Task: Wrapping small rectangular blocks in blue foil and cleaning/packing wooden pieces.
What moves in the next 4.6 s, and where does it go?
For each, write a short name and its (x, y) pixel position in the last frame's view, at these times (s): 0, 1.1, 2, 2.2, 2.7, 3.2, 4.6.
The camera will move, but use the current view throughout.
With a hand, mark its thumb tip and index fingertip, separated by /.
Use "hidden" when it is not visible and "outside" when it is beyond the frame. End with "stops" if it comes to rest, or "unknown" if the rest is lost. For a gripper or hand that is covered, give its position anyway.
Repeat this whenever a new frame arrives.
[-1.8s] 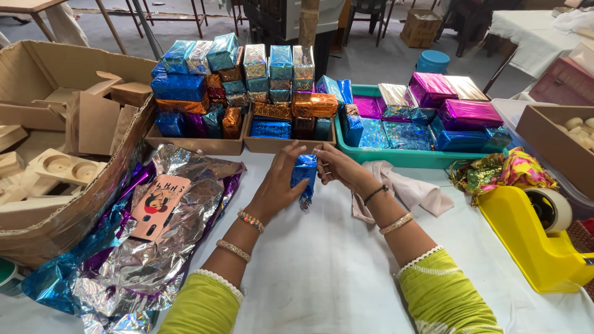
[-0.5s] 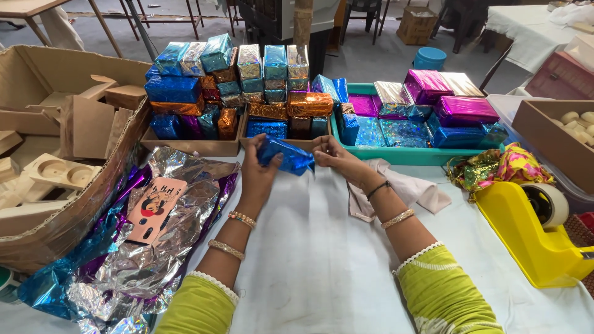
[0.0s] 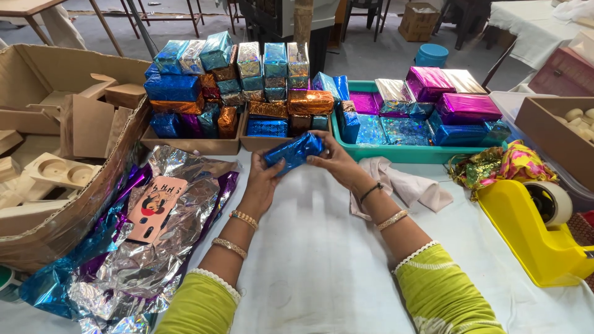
blue foil-wrapped block: (293, 153) (295, 172) (295, 172) (297, 171) (299, 170) (311, 166) (317, 162)
left hand: (283, 160)/(272, 151) (297, 183)/(287, 158) (299, 181)/(288, 159) (300, 181)/(289, 155) (300, 165)/(298, 155) (312, 163)/(311, 155) (320, 153)/(319, 148)
right hand: (310, 159)/(308, 135) (305, 163)/(307, 149) (302, 163)/(305, 154) (305, 153)/(309, 145) (309, 144)/(312, 139) (316, 142)/(322, 132) (321, 155)/(322, 132)

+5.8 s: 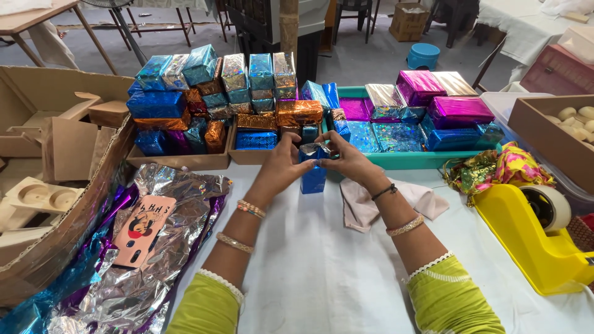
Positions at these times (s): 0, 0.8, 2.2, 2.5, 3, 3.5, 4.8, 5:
left hand: (314, 164)/(300, 142) (304, 158)/(307, 134) (315, 163)/(309, 145) (314, 162)/(308, 145) (314, 162)/(308, 145) (314, 163)/(308, 146) (311, 152)/(306, 149) (310, 152)/(306, 151)
right hand: (316, 165)/(317, 144) (316, 165)/(318, 142) (328, 143)/(329, 128) (327, 145)/(334, 128) (327, 140)/(336, 122) (324, 150)/(338, 128) (316, 158)/(322, 144) (315, 160)/(318, 147)

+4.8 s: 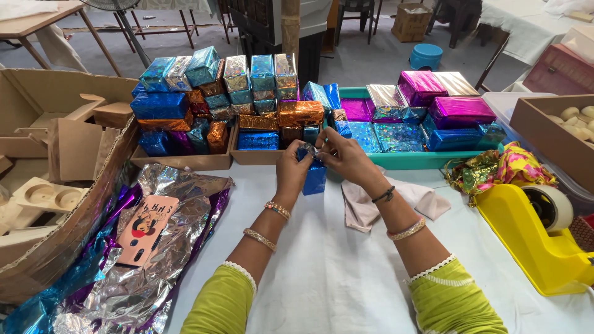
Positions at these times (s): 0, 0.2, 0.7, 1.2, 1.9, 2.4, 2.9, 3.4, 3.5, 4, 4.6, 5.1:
left hand: (313, 151)/(308, 149) (312, 151)/(308, 150) (307, 164)/(292, 166) (305, 162)/(299, 159) (312, 164)/(311, 160) (311, 173)/(315, 160) (309, 176)/(316, 161) (309, 176)/(315, 160) (312, 176)/(316, 161) (317, 172)/(316, 162) (315, 170)/(310, 143) (310, 170)/(312, 158)
right hand: (318, 157)/(323, 144) (317, 159)/(319, 147) (317, 166)/(314, 149) (315, 166)/(312, 148) (316, 165)/(314, 145) (328, 149)/(323, 138) (316, 143)/(311, 141) (313, 153)/(314, 147) (315, 154)/(315, 147) (318, 165)/(314, 155) (318, 165)/(311, 156) (321, 162)/(319, 157)

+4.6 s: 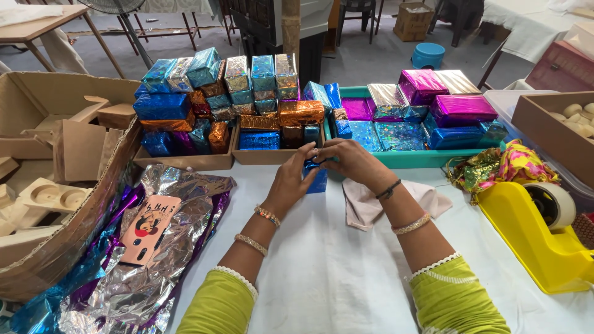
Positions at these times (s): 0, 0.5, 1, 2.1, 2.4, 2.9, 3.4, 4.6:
piece of clear tape: hidden hidden hidden hidden hidden hidden (583, 232) outside
left hand: (318, 171)/(313, 144) (312, 171)/(315, 159) (311, 172)/(315, 158) (307, 180)/(316, 162) stops
right hand: (321, 166)/(313, 157) (324, 163)/(322, 158) (329, 152)/(320, 151) outside outside outside outside outside

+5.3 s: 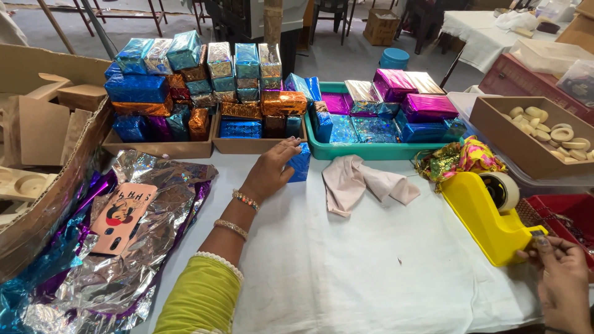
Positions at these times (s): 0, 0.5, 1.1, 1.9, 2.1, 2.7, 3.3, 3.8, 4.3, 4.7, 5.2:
blue foil-wrapped block: (300, 162) (300, 162) (298, 164) (298, 165) (297, 166) (297, 165) (298, 164) (299, 163) (298, 161) (296, 152) (292, 149)
piece of clear tape: (541, 241) (530, 252) (433, 186) (300, 144) (300, 143) (302, 144) hidden hidden hidden hidden hidden
left hand: (290, 165)/(301, 149) (290, 165)/(300, 148) (290, 163)/(298, 152) (292, 162)/(296, 147) (292, 162)/(296, 147) (292, 163)/(297, 144) (292, 162)/(295, 150) (293, 163)/(295, 150) (300, 170)/(289, 137) (287, 165)/(294, 144) (272, 147)/(271, 131)
right hand: (543, 243)/(547, 244) (531, 254)/(530, 256) (441, 189)/(442, 185) (301, 144)/(309, 142) (299, 146)/(308, 143) (303, 145)/(308, 140) (305, 153)/(305, 143) (307, 142)/(308, 143) (307, 142)/(308, 143) (312, 135)/(298, 146) (303, 150)/(303, 141)

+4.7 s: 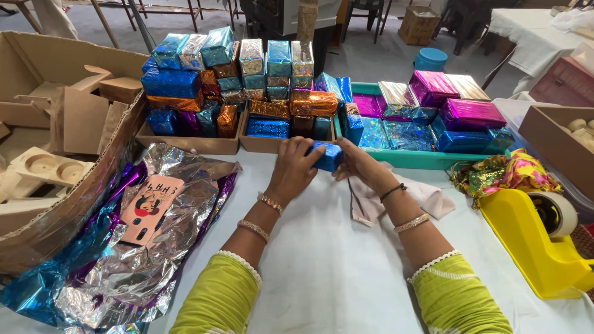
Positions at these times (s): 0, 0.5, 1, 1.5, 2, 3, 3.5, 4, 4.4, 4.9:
blue foil-wrapped block: (325, 156) (320, 152) (310, 150) (298, 151) (271, 129) stops
left hand: (315, 168)/(323, 147) (301, 149)/(300, 132) (291, 144)/(286, 137) (278, 143)/(275, 138) (254, 129)/(241, 128) (266, 140)/(246, 125) (265, 143)/(246, 125) (265, 144)/(246, 126) (265, 144)/(247, 124) (267, 140)/(246, 118)
right hand: (342, 139)/(327, 150) (332, 154)/(332, 144) (321, 166)/(325, 143) (317, 178)/(319, 155) (315, 181)/(315, 158) (316, 179)/(314, 164) stops

